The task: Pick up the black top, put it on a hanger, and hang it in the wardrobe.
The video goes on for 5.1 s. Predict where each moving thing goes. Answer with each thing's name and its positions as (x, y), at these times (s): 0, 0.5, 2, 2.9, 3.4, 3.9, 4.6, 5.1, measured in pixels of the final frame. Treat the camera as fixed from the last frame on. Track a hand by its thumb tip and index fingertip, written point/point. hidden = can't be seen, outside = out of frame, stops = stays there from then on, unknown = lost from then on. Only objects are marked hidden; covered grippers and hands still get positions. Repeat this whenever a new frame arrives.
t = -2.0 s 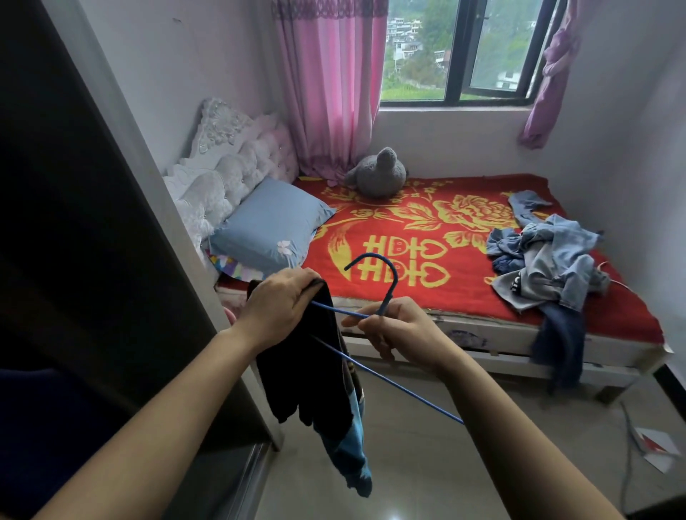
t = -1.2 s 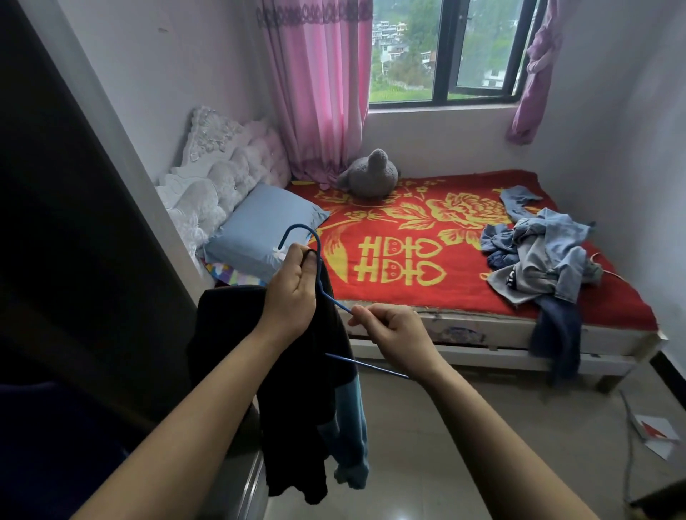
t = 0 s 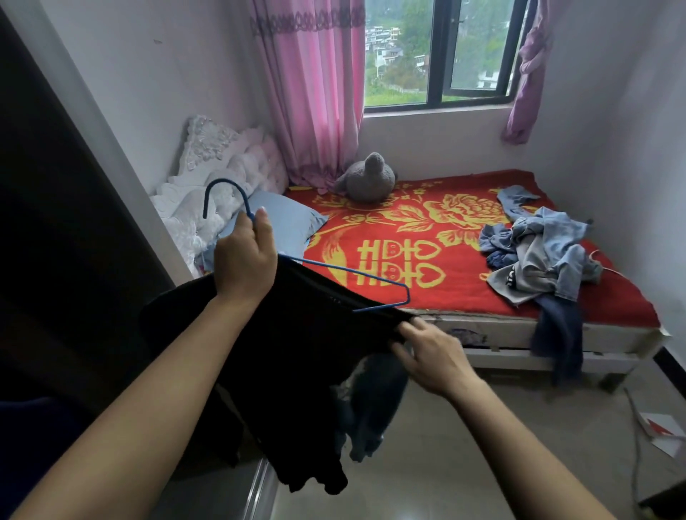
black top with teal sleeve: (295, 365) (318, 368) (293, 383) (14, 330) (37, 276) (20, 311) (20, 311) hidden
blue wire hanger: (281, 256) (315, 285) (189, 265) outside outside outside hidden hidden
left hand: (260, 210)/(258, 234) (320, 250)/(303, 273) (196, 274)/(196, 285) outside outside outside (290, 266)/(271, 233) (489, 232)/(476, 203)
right hand: (390, 342)/(397, 337) (352, 301)/(352, 295) (237, 273)/(247, 291) outside outside outside (359, 251)/(376, 215) (554, 234)/(585, 199)

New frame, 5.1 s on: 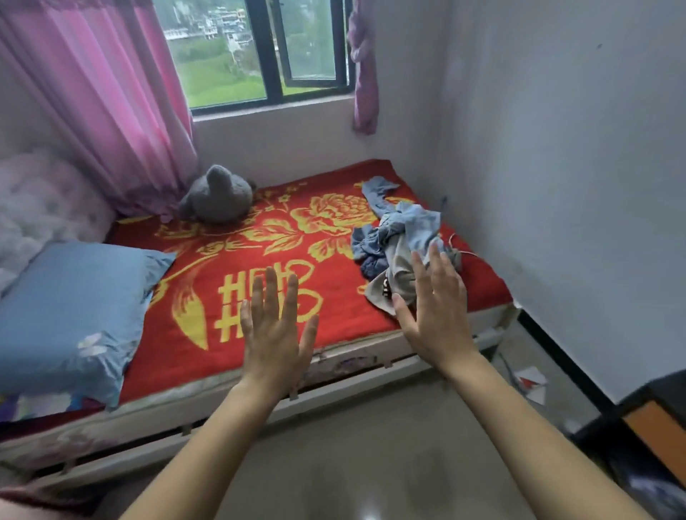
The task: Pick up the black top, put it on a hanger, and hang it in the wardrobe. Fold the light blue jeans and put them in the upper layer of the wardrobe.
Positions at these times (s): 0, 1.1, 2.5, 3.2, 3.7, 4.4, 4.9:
light blue ripped jeans: (413, 231) (413, 231) (415, 215) (382, 191) (367, 175) (330, 158) (280, 166)
left hand: (314, 317)/(289, 276) (391, 207)/(383, 192) (397, 213)/(396, 214) (344, 178)/(342, 179) (332, 165)/(312, 161) (232, 109)/(233, 98) (197, 82)/(180, 54)
right hand: (395, 298)/(418, 249) (432, 204)/(442, 187) (427, 225)/(427, 232) (381, 169)/(375, 162) (354, 112)/(359, 103) (344, 91)/(366, 78) (329, 70)/(339, 63)

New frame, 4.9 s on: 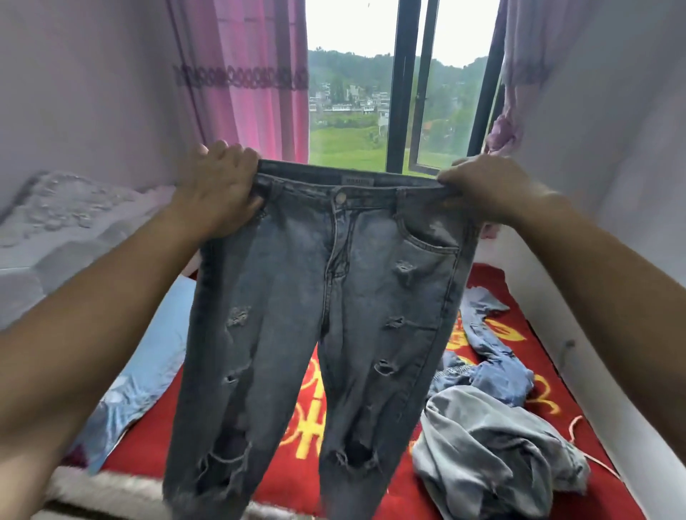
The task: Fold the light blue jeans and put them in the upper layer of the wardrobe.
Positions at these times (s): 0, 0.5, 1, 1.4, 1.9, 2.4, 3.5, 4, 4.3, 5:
light blue ripped jeans: (327, 311) (338, 261) (354, 196) (327, 312) (323, 407) (326, 433) (327, 436) (313, 407) (296, 418) (291, 436)
left hand: (255, 189)/(245, 156) (262, 170)/(272, 170) (291, 157)/(302, 151) (268, 323)/(274, 319) (251, 474)/(258, 477) outside/(267, 518) outside (301, 482)/(300, 479) (246, 492)/(244, 492) (261, 445)/(254, 463)
right hand: (440, 201)/(456, 195) (421, 177)/(413, 178) (425, 170)/(419, 159) (385, 323)/(384, 316) (373, 505)/(370, 496) outside (388, 460)/(386, 460) (318, 423)/(319, 407) (265, 429)/(272, 417) (309, 452)/(309, 482)

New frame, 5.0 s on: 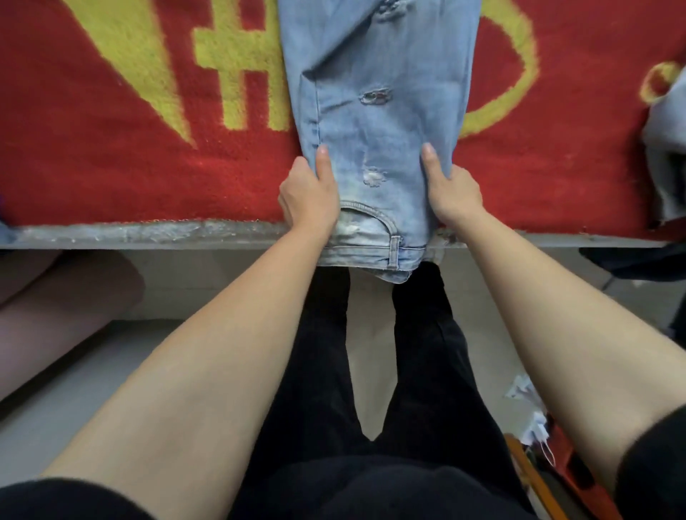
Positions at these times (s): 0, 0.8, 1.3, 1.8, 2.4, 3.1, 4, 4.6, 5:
light blue ripped jeans: (377, 107) (387, 53) (380, 32) (363, 32) outside outside outside outside outside
left hand: (317, 144)/(313, 178) (361, 112)/(334, 69) (320, 47)/(318, 46) (284, 23)/(272, 36) outside outside outside outside (307, 67)/(289, 94)
right hand: (430, 143)/(423, 183) (457, 60)/(469, 44) outside outside outside outside outside outside (423, 13)/(442, 46)

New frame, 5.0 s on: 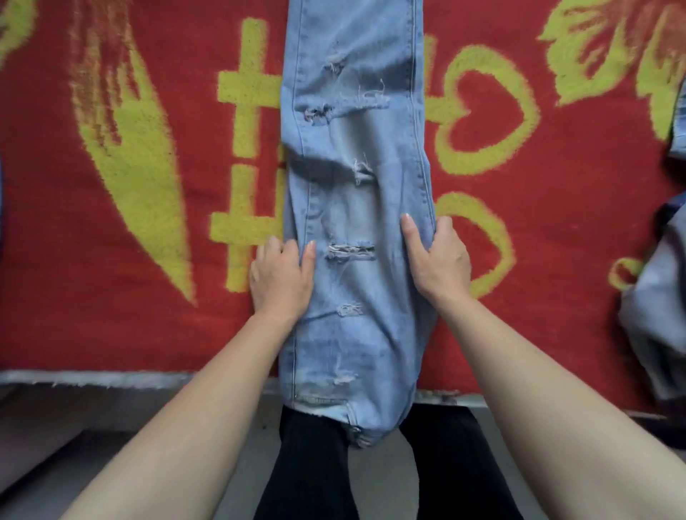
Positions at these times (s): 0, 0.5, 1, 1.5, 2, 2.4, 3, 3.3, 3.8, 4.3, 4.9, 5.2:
light blue ripped jeans: (356, 193) (355, 241) (354, 287) (375, 362) (369, 309) (360, 274) (361, 285) (361, 285) (359, 285) (367, 272) (386, 376) (366, 328)
left hand: (308, 247)/(291, 264) (309, 362)/(289, 374) (312, 445)/(302, 427) outside/(311, 513) (299, 394)/(299, 395) (310, 339)/(290, 336) (316, 351)/(287, 337) (306, 345)/(289, 337) (324, 325)/(317, 310) (313, 379)/(346, 329) outside/(327, 490) (311, 409)/(314, 385)
right hand: (410, 218)/(427, 238) (407, 360)/(422, 389) (382, 435)/(373, 438) outside (424, 405)/(418, 409) (415, 318)/(424, 333) (404, 355)/(427, 341) (400, 334)/(421, 321) (400, 337)/(424, 296) (410, 379)/(400, 325) outside/(441, 464) (445, 432)/(437, 377)

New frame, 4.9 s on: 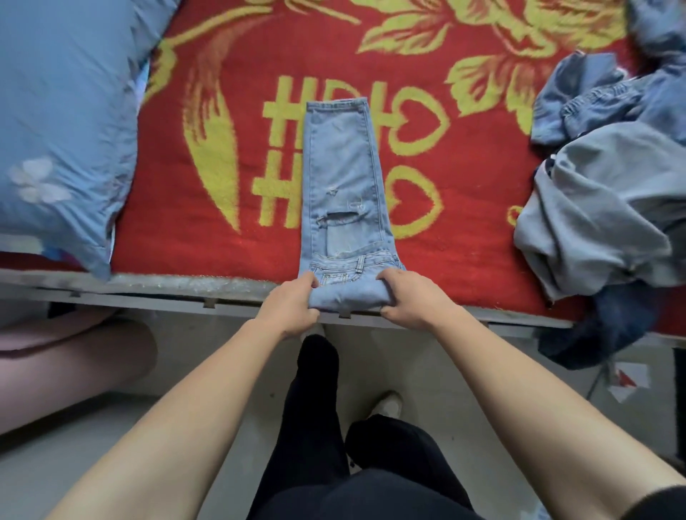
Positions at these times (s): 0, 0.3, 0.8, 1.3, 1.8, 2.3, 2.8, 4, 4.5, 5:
light blue ripped jeans: (345, 220) (336, 201) (344, 191) (345, 187) (339, 181) (342, 210) (343, 208) (311, 161) outside hidden
left hand: (313, 309)/(315, 292) (307, 243)/(309, 238) (299, 178)/(290, 188) (311, 140)/(293, 144) (308, 128)/(315, 125) (325, 249)/(329, 234) (331, 228)/(287, 209) (288, 178)/(284, 157) outside unknown
right hand: (384, 309)/(380, 285) (375, 248)/(377, 237) (365, 164)/(385, 170) (358, 124)/(372, 122) (352, 115)/(351, 99) (360, 237)/(359, 227) (365, 216)/(389, 188) (340, 162)/(335, 154) outside unknown

